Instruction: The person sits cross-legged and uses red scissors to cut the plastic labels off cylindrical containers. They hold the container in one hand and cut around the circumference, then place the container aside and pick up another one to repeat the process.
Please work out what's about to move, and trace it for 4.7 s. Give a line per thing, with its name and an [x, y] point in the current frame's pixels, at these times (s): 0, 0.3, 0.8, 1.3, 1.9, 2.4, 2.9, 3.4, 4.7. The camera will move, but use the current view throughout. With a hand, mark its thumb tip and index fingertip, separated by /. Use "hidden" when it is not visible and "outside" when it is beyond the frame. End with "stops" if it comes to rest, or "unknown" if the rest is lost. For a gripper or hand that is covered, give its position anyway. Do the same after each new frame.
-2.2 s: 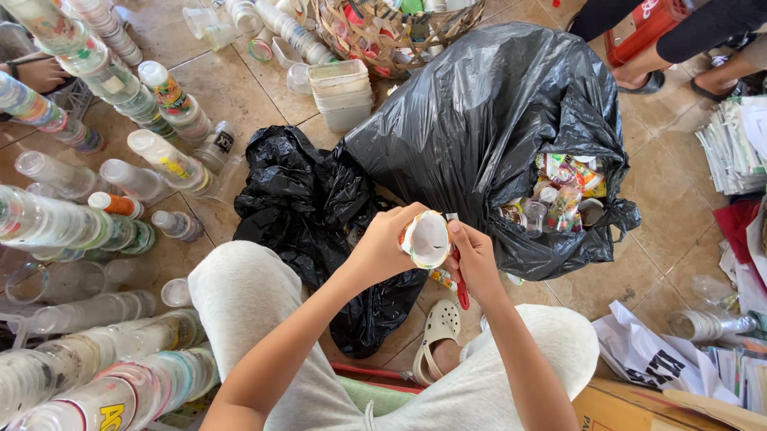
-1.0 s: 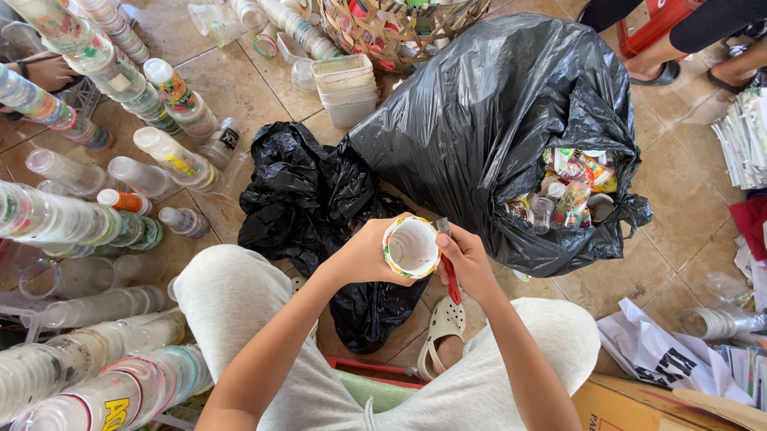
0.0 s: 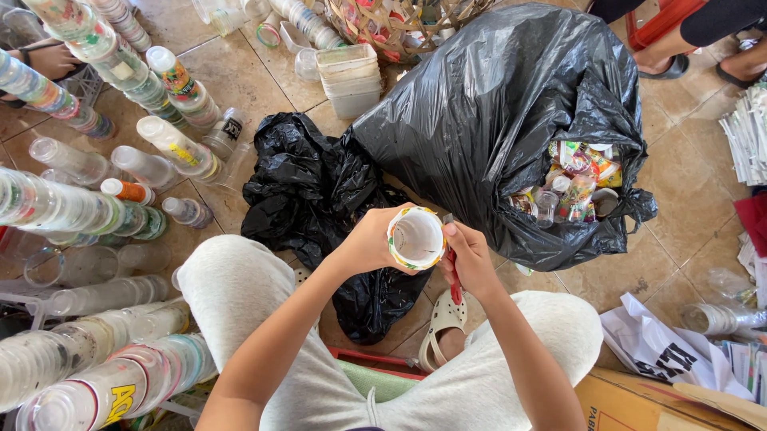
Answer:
white plastic cup with orange label: [416, 237] [405, 221] [399, 234] [402, 241] [404, 240] [355, 184] [387, 219] [399, 244] [382, 206]
red utility knife: [453, 266] [452, 265] [453, 252] [443, 262] [449, 266] [433, 288] [441, 249] [445, 256] [446, 248]
left hand: [424, 271]/[425, 223] [423, 251]/[415, 208] [406, 265]/[410, 217] [410, 273]/[417, 226] [414, 269]/[413, 224] [385, 205]/[369, 181] [397, 249]/[397, 197] [411, 268]/[414, 224] [401, 195]/[414, 197]
right hand: [453, 224]/[446, 252] [452, 223]/[446, 254] [467, 214]/[445, 241] [440, 232]/[428, 249] [440, 227]/[438, 258] [419, 257]/[423, 284] [426, 224]/[429, 230] [440, 221]/[433, 242] [419, 227]/[431, 218]

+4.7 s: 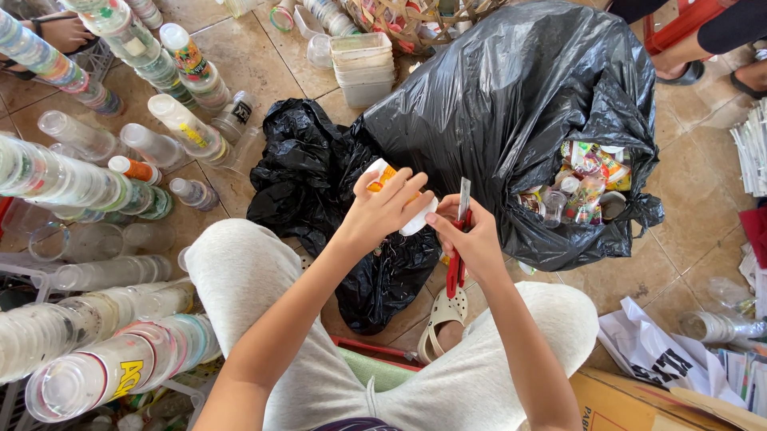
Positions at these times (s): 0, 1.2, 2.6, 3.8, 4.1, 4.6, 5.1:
white plastic cup with orange label: [395, 195] [430, 192] [417, 193] [409, 190] [407, 182] [412, 180] [406, 175]
left hand: [415, 185]/[429, 187] [450, 219]/[438, 167] [435, 246]/[429, 185] [429, 242]/[419, 189] [432, 232]/[417, 185] [435, 231]/[419, 183] [426, 225]/[413, 176]
right hand: [431, 218]/[444, 209] [463, 197]/[470, 190] [475, 189]/[463, 229] [468, 197]/[452, 234] [467, 195]/[452, 231] [470, 192]/[459, 230] [465, 197]/[459, 237]

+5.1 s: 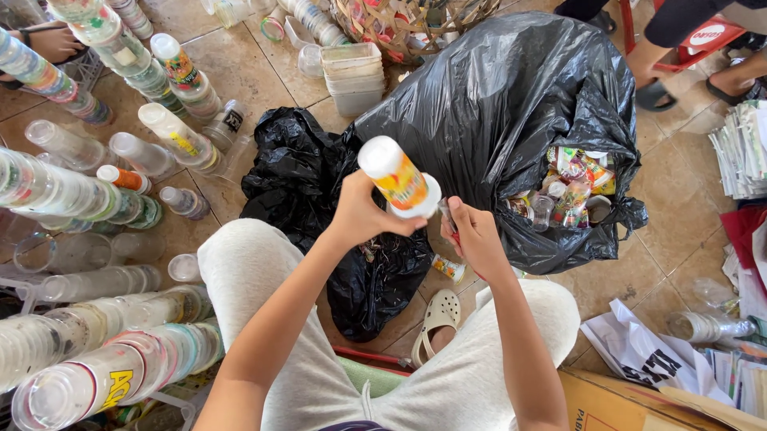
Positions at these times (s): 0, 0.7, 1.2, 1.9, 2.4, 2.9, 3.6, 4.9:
white plastic cup with orange label: [399, 177] [411, 202] [382, 172] [380, 179] [373, 194] [378, 202] [398, 197] [413, 216]
red utility knife: [454, 233] [467, 228] [459, 225] [447, 227] [445, 231] [443, 235] [444, 221] [472, 224]
left hand: [420, 226]/[406, 178] [426, 221]/[418, 178] [413, 191]/[384, 149] [425, 213]/[394, 163] [421, 212]/[386, 161] [424, 215]/[384, 162] [430, 212]/[407, 172] [434, 246]/[432, 188]
right hand: [457, 198]/[452, 238] [441, 206]/[445, 211] [429, 211]/[432, 219] [460, 193]/[428, 187] [453, 220]/[445, 184] [437, 237]/[435, 207] [442, 226]/[444, 205] [454, 207]/[450, 211]

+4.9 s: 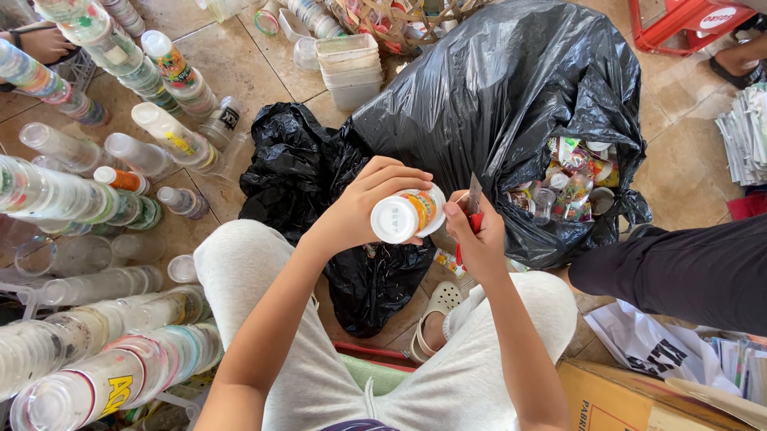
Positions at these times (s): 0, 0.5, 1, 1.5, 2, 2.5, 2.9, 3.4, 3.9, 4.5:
white plastic cup with orange label: [409, 214] [387, 206] [380, 166] [390, 179] [392, 184] [396, 184] [398, 183] [397, 185] [401, 185] [406, 198]
red utility knife: [470, 220] [469, 221] [440, 225] [440, 240] [446, 243] [443, 239] [443, 238] [445, 240] [443, 242] [456, 251]
left hand: [430, 245]/[428, 186] [410, 256]/[414, 190] [421, 190]/[393, 154] [425, 202]/[414, 175] [418, 201]/[405, 179] [424, 202]/[408, 179] [423, 202]/[410, 179] [422, 204]/[409, 179] [425, 207]/[410, 191] [428, 213]/[410, 188]
right hand: [452, 204]/[447, 208] [434, 208]/[443, 207] [444, 196]/[436, 196] [440, 206]/[432, 226] [439, 211]/[435, 233] [439, 217]/[434, 239] stops

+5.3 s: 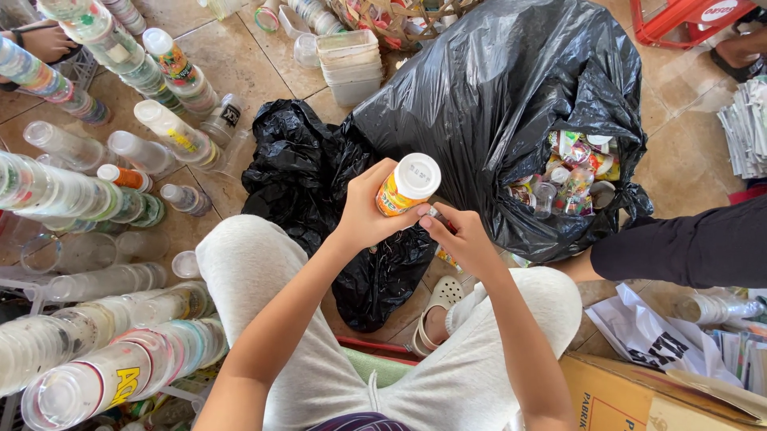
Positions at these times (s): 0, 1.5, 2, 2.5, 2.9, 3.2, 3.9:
white plastic cup with orange label: [407, 186] [398, 181] [408, 184] [405, 171] [408, 173] [397, 167] [403, 166]
left hand: [429, 207]/[412, 185] [423, 196]/[403, 163] [427, 201]/[408, 154] [446, 219]/[406, 157] [441, 204]/[406, 154] [434, 199]/[396, 148] [438, 199]/[403, 157]
right hand: [423, 216]/[442, 239] [445, 206]/[435, 221] [444, 201]/[435, 193] [447, 198]/[442, 187] [444, 190]/[441, 188] [443, 188]/[440, 193] [438, 190]/[435, 193]

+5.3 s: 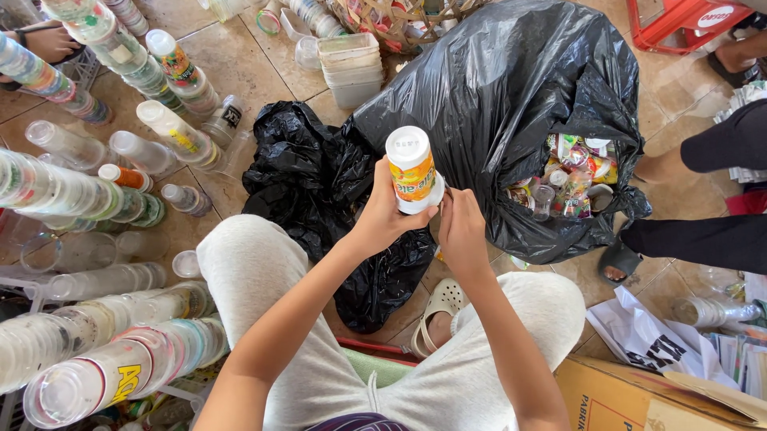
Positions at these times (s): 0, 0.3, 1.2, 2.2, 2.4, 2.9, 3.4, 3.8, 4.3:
white plastic cup with orange label: [413, 170] [423, 177] [422, 175] [410, 169] [387, 166] [405, 183] [407, 189] [394, 173] [378, 166]
red utility knife: hidden [451, 195] [453, 197] [435, 226] [469, 219] [453, 222] [446, 218] [447, 215] [438, 220]
left hand: [432, 210]/[406, 158] [442, 217]/[417, 162] [442, 220]/[419, 162] [414, 220]/[410, 167] [397, 225]/[394, 156] [406, 232]/[404, 172] [405, 236]/[405, 177] [411, 220]/[402, 159] [380, 155]/[401, 167]
right hand: [447, 195]/[438, 198] [451, 195]/[444, 199] [450, 198]/[445, 203] [434, 192]/[427, 209] [475, 183]/[465, 194] [431, 212]/[439, 199] [424, 208]/[437, 206] [421, 205]/[439, 195] [444, 184]/[430, 190]

